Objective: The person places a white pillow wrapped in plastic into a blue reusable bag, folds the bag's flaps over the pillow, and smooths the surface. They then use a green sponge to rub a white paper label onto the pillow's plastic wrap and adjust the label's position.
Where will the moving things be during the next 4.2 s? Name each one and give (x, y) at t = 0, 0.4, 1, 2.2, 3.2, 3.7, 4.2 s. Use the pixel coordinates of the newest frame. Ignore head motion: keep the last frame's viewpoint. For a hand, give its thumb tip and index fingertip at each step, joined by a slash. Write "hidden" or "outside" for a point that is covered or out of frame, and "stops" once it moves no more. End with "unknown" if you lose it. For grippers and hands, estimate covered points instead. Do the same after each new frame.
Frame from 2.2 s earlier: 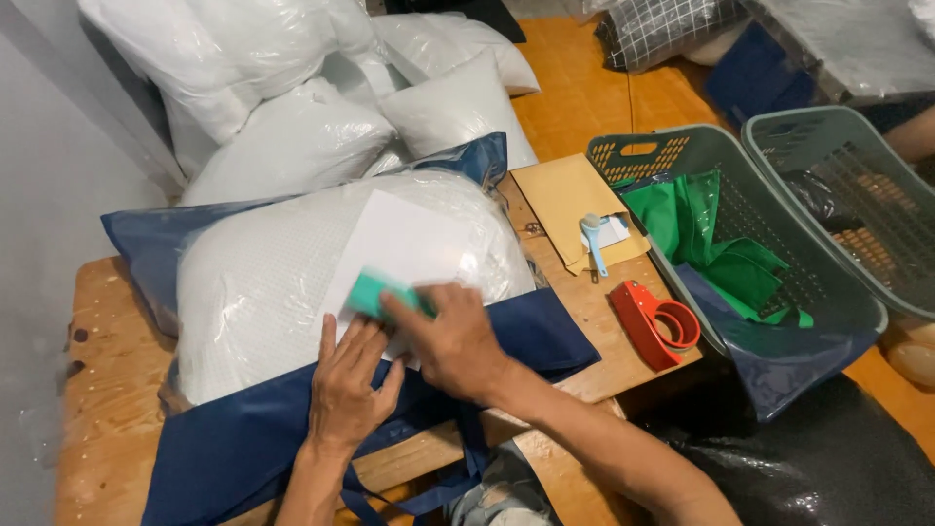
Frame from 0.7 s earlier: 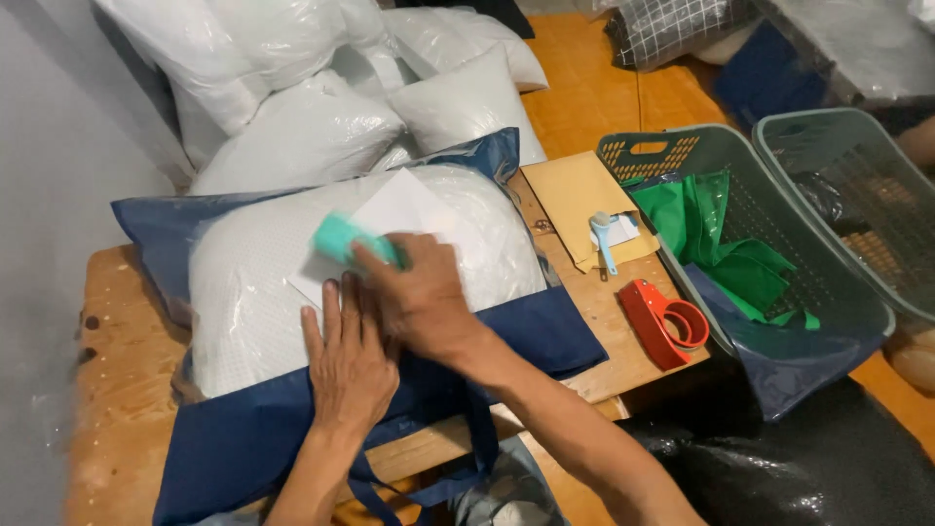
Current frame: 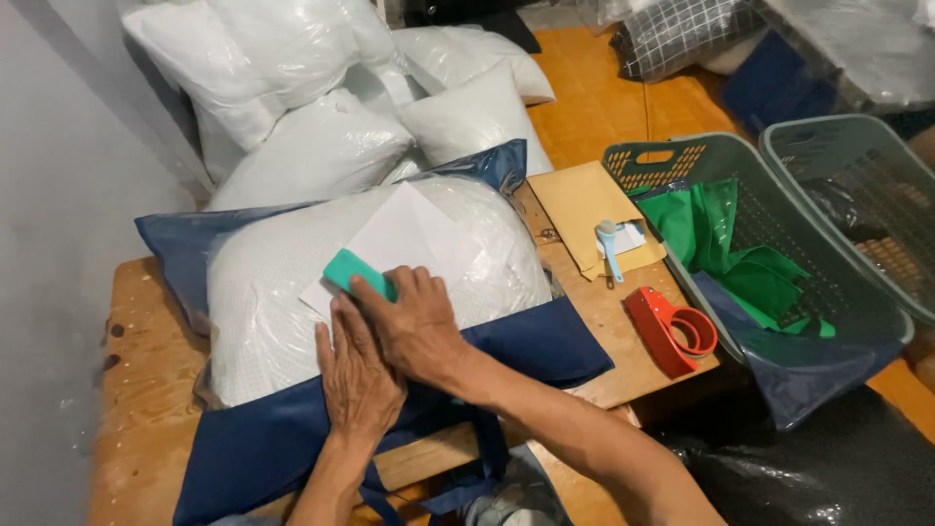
green sponge block: (358, 276) (451, 213) (495, 210) (416, 198) (552, 197) (573, 204) (580, 222)
white and teal paper label: (392, 256) (384, 270) (398, 266) (403, 304) (407, 294) (408, 295) (458, 374)
left hand: (393, 346)/(348, 307) (410, 337)/(351, 298) (418, 335)/(379, 292) (362, 324)/(344, 313) (360, 325)/(345, 315) (361, 323)/(346, 315) (405, 359)/(409, 345)
right hand: (362, 308)/(355, 278) (462, 251)/(455, 212) (498, 231)/(501, 201) (434, 235)/(416, 202) (550, 224)/(557, 192) (566, 215)/(574, 200) (544, 358)/(573, 320)

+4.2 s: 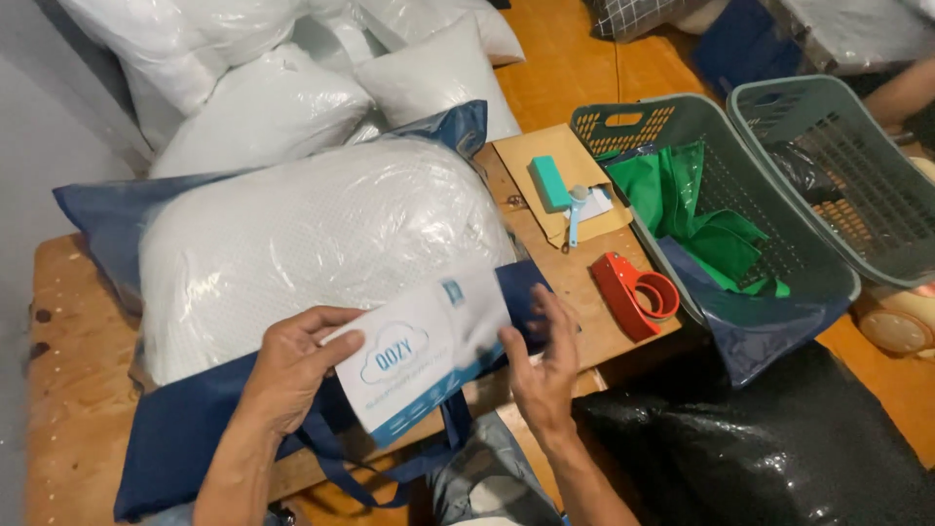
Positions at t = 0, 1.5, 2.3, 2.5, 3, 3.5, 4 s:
white and teal paper label: (421, 348) (397, 450) (401, 450) (398, 451) (405, 429) (418, 420) (427, 417)
left hand: (363, 335)/(368, 320) (398, 349)/(401, 357) (389, 339)/(407, 348) (391, 341)/(407, 349) (377, 331)/(404, 354) (387, 374)/(391, 353) (381, 381)/(397, 355)
right hand: (507, 328)/(537, 289) (501, 433)/(495, 430) (489, 419)/(490, 413) (487, 420)/(490, 418) (460, 440)/(447, 423) (459, 431)/(444, 412) (464, 431)/(453, 415)

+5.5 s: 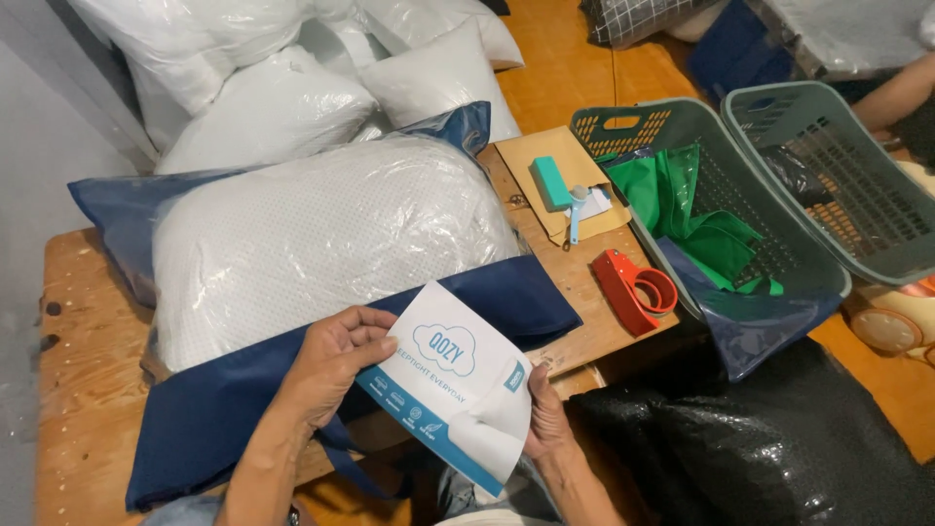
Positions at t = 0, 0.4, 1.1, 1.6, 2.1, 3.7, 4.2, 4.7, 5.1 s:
white and teal paper label: (449, 384) (439, 386) (454, 377) (460, 442) (564, 335) (358, 271) (390, 232) (353, 225) (349, 224)
left hand: (397, 343)/(398, 327) (388, 332)/(393, 326) (395, 337)/(401, 329) (430, 370)/(437, 364) (466, 409)/(449, 372) (508, 412)/(508, 374) (509, 422)/(513, 409) (504, 424)/(512, 416) (506, 427)/(513, 420)
right hand: (540, 368)/(469, 339) (517, 376)/(518, 403) (550, 370)/(509, 368) (488, 422)/(470, 414) (591, 356)/(584, 334) (425, 448)/(397, 449) (399, 300)/(376, 303) (368, 266)/(359, 279) (357, 254)/(352, 276)

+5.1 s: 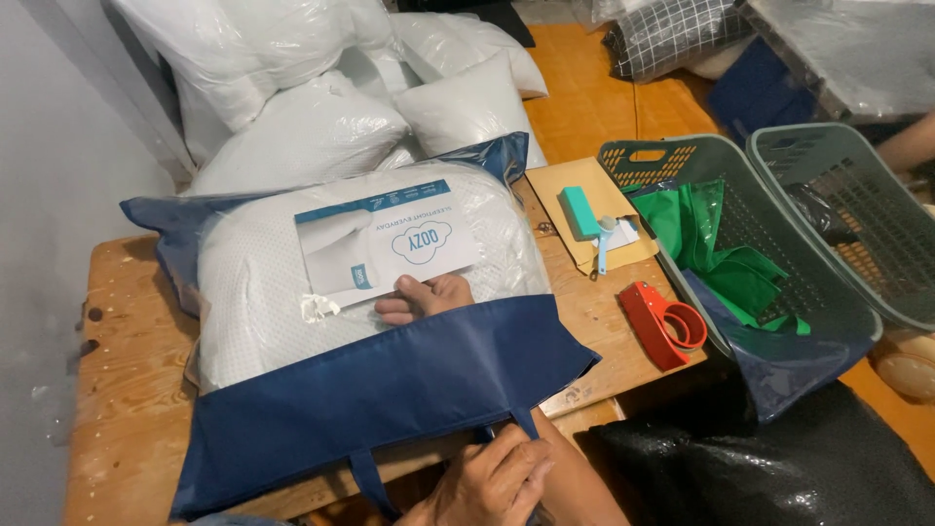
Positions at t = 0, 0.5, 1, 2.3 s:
blue bag holding a white pillow: (371, 323) (374, 325) (373, 320) (373, 303)
left hand: (541, 458)/(549, 452) (543, 467)/(552, 461) (513, 460)/(512, 445) (247, 286)/(190, 252)
right hand: (396, 276)/(389, 297) (410, 304)/(395, 305) (491, 403)/(487, 404) (433, 227)/(452, 177)

